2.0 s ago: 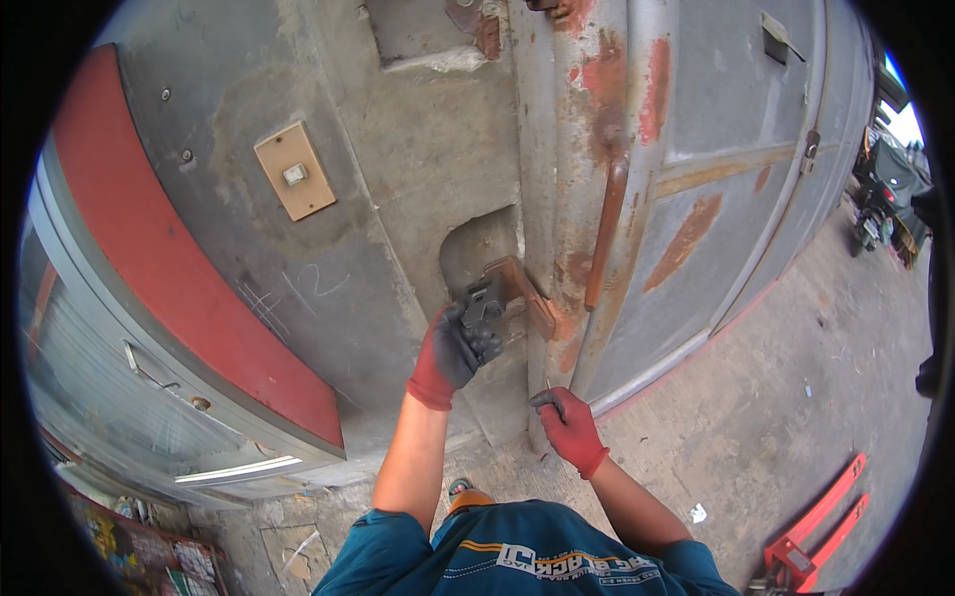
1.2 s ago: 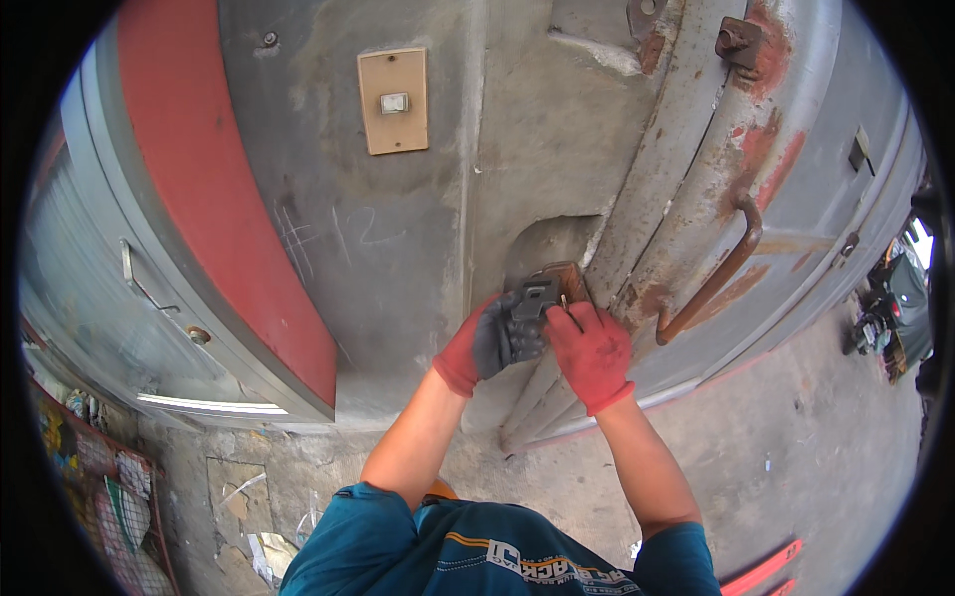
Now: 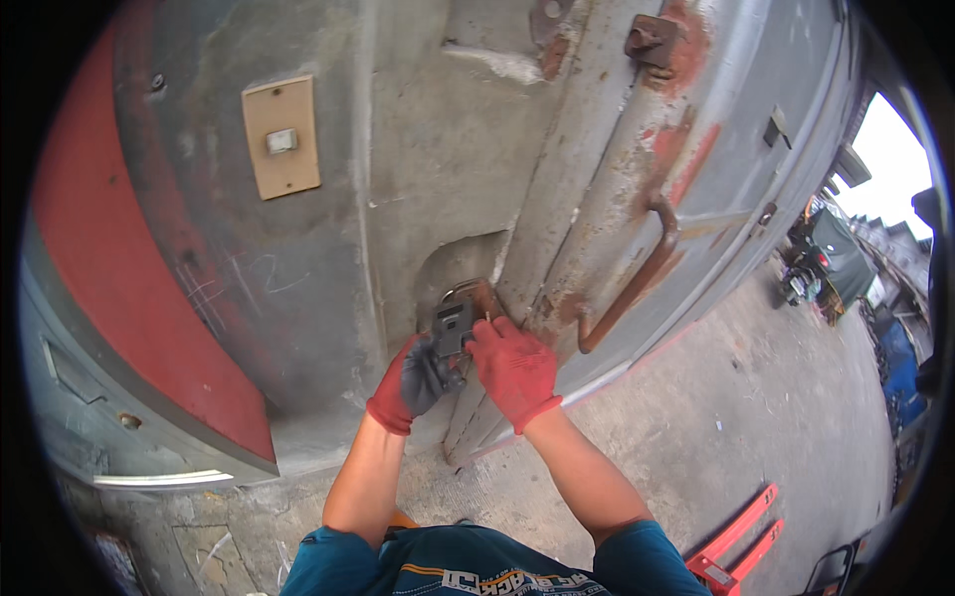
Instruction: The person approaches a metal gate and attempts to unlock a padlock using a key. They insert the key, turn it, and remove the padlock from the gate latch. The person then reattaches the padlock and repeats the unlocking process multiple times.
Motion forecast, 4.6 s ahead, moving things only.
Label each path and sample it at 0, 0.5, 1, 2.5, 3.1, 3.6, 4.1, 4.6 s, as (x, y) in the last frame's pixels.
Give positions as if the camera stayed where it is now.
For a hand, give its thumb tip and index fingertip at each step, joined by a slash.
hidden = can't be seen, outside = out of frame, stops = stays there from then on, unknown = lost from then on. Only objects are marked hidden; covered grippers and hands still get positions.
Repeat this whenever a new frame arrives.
bunch of keys with blue tag: (486, 317) hidden hidden (482, 431) (483, 428) (476, 411) (470, 362) (470, 362)
left hand: (425, 332)/(444, 332) (407, 332)/(437, 336) (408, 331)/(432, 335) (421, 341)/(448, 344) (422, 335)/(448, 334) (418, 335)/(442, 334) (423, 338)/(426, 320) (455, 337)/(438, 309)
right hand: (475, 348)/(481, 336) (462, 351)/(466, 341) (456, 359)/(466, 336) (508, 395)/(488, 386) (502, 390)/(483, 385) (486, 362)/(465, 366) (480, 312)/(456, 320) (483, 313)/(452, 311)

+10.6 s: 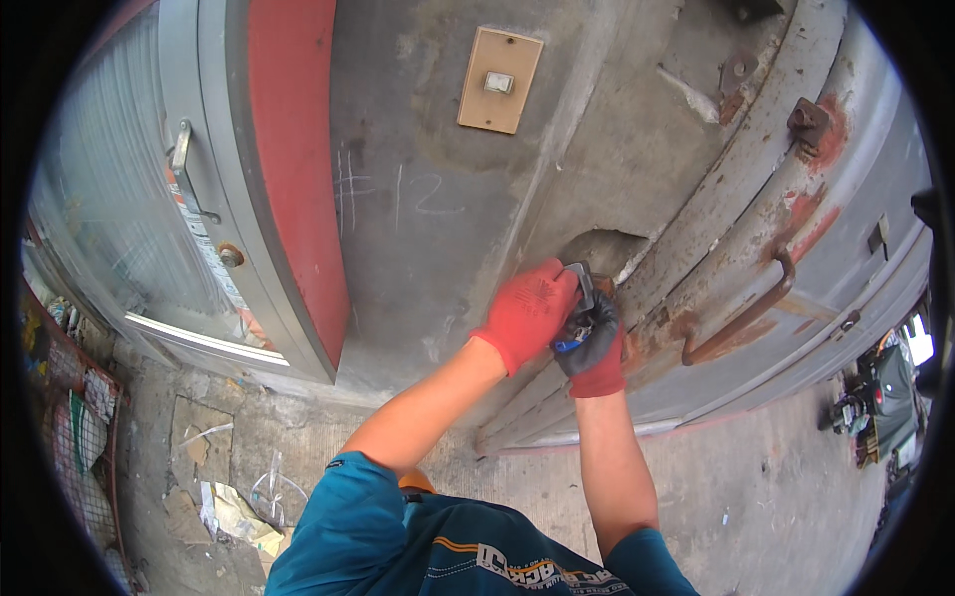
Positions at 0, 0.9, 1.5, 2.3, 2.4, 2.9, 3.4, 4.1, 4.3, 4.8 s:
gray padlock with silver shackle: (580, 289) (580, 287) (573, 284) (576, 294) (575, 297) (554, 309) (554, 307) (558, 307) stops
bunch of keys with blue tag: (575, 337) (574, 336) (572, 334) (574, 343) (572, 345) (548, 367) stops
left hand: (571, 297)/(568, 286) (565, 300)/(564, 286) (559, 288)/(559, 271) (560, 297)/(550, 270) (564, 302)/(555, 277) (538, 338)/(533, 312) (545, 316)/(528, 314) (541, 322)/(550, 297) (541, 322)/(552, 301) (530, 329)/(532, 312)
right hand: (597, 287)/(582, 279) (599, 284)/(578, 270) (593, 285)/(573, 273) (598, 297)/(579, 290) (596, 303)/(576, 293) (566, 325)/(577, 302) (563, 327)/(579, 305) (561, 327)/(564, 311) stops

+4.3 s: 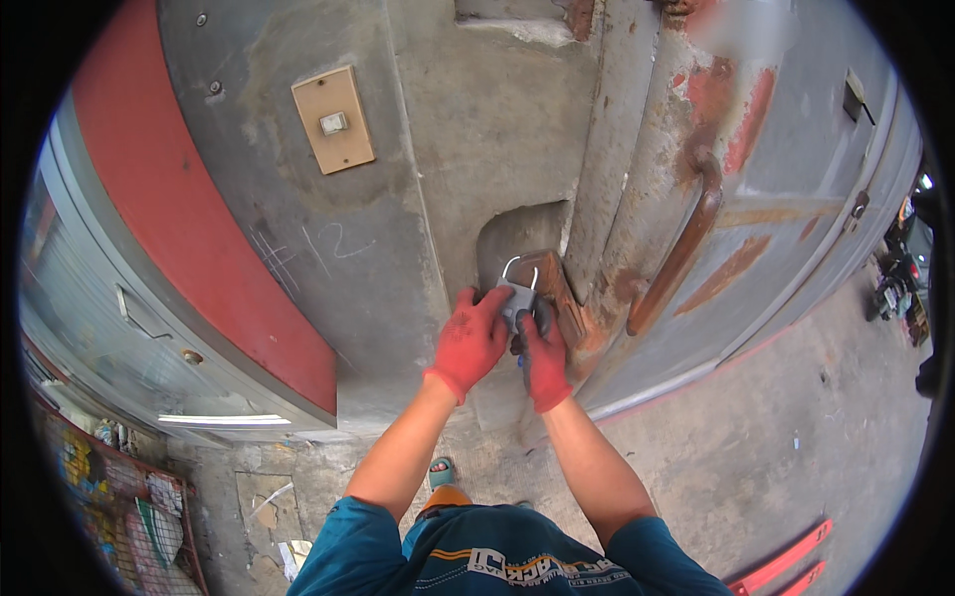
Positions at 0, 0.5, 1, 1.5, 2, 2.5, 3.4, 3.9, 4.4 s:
gray padlock with silver shackle: (516, 299) (515, 305) (521, 318) (519, 295) (535, 300) (562, 284) (561, 297) (547, 285) (552, 292)
bunch of keys with blue tag: (522, 359) (522, 367) (521, 375) (518, 453) (537, 472) (530, 472) (571, 406) (546, 435) (547, 441)
left hand: (497, 319)/(504, 294) (492, 328)/(495, 309) (486, 318)/(510, 315) (496, 285)/(521, 288) (514, 272)/(541, 271) (545, 300)/(545, 287) (540, 331)/(541, 302) (545, 293)/(558, 292) (557, 302)/(568, 297)
right hand: (525, 316)/(527, 298) (513, 321)/(524, 304) (546, 327)/(535, 328) (540, 418)/(535, 405) (537, 461)/(535, 452) (537, 463)/(531, 459) (583, 382)/(571, 375) (544, 436)/(537, 432) (554, 428)/(543, 422)

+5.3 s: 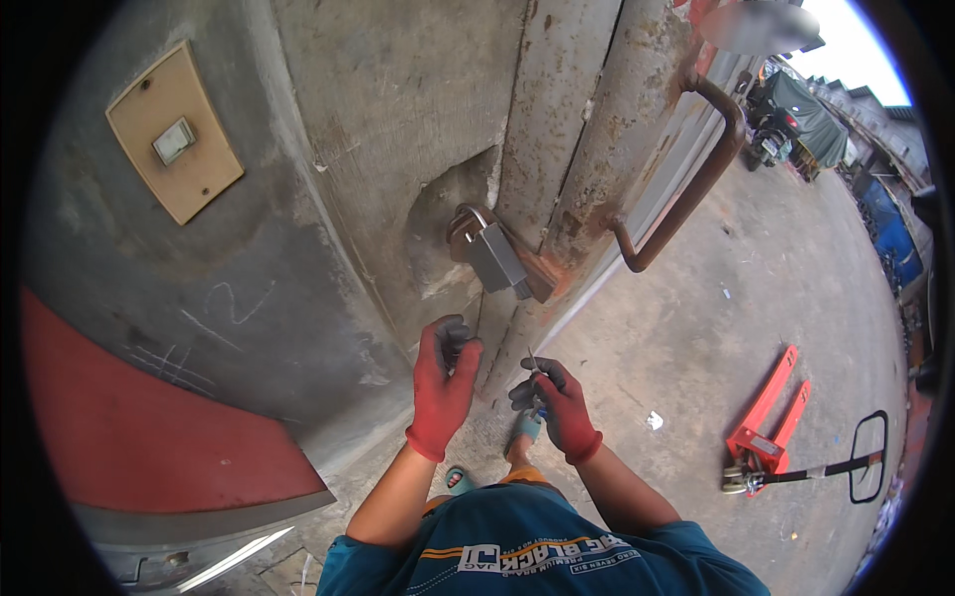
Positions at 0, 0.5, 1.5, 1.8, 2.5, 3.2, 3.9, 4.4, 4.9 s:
gray padlock with silver shackle: (494, 258) (492, 254) (459, 284) (463, 284) stops
bunch of keys with blue tag: (537, 392) (528, 409) (495, 333) (495, 334) (499, 326) (501, 324) stops
left hand: (477, 346)/(461, 322) (482, 255)/(475, 249) (426, 282)/(469, 262) (429, 283)/(473, 265) (433, 284)/(479, 269) (431, 285)/(478, 270) (441, 291)/(472, 276) (456, 311)/(446, 286) (466, 312)/(452, 280)
right hand: (538, 376)/(523, 366) (531, 405)/(520, 403) (474, 338)/(493, 330) (479, 337)/(483, 329) (483, 331)/(481, 324) (480, 326)/(483, 321) (484, 309)/(496, 291) (484, 305)/(483, 306) (481, 309)/(483, 309)

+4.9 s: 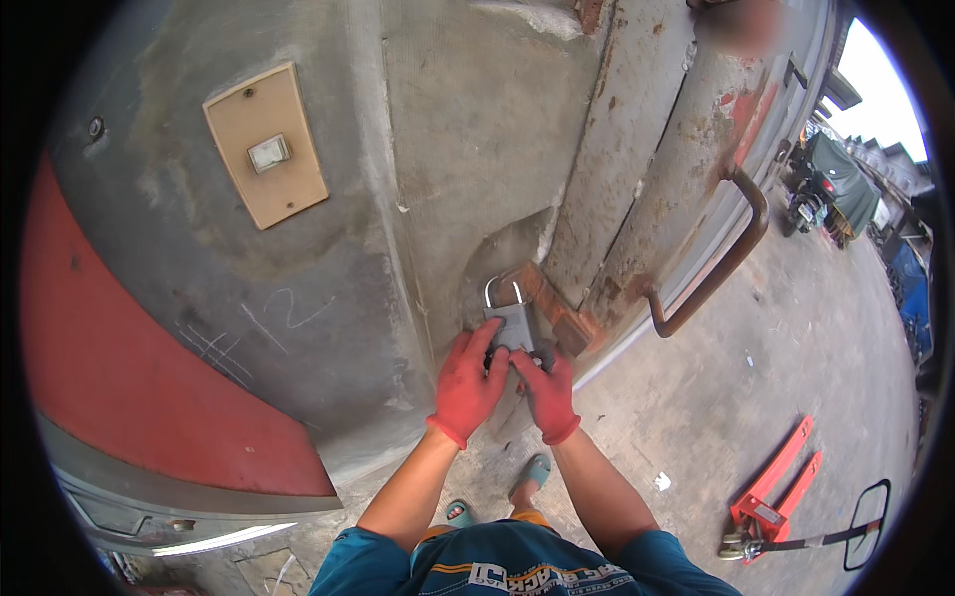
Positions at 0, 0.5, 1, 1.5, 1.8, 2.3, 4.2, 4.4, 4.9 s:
bunch of keys with blue tag: (534, 362) (530, 361) (508, 366) (530, 361) (550, 352) (537, 389) (514, 400) (506, 425) (541, 401)
left hand: (502, 354)/(494, 323) (498, 354)/(497, 321) (483, 348)/(480, 324) (477, 332)/(502, 323) (479, 319)/(505, 311) (481, 309)/(510, 308) (499, 416)/(493, 408) (499, 407)/(498, 405) (478, 346)/(493, 342)
right hand: (516, 353)/(518, 353) (512, 353)/(516, 350) (492, 362)/(508, 354) (521, 371)/(521, 354) (539, 359)/(550, 334) (569, 357)/(542, 332) (529, 407)/(532, 378) (518, 426)/(512, 419) (557, 397)/(551, 397)

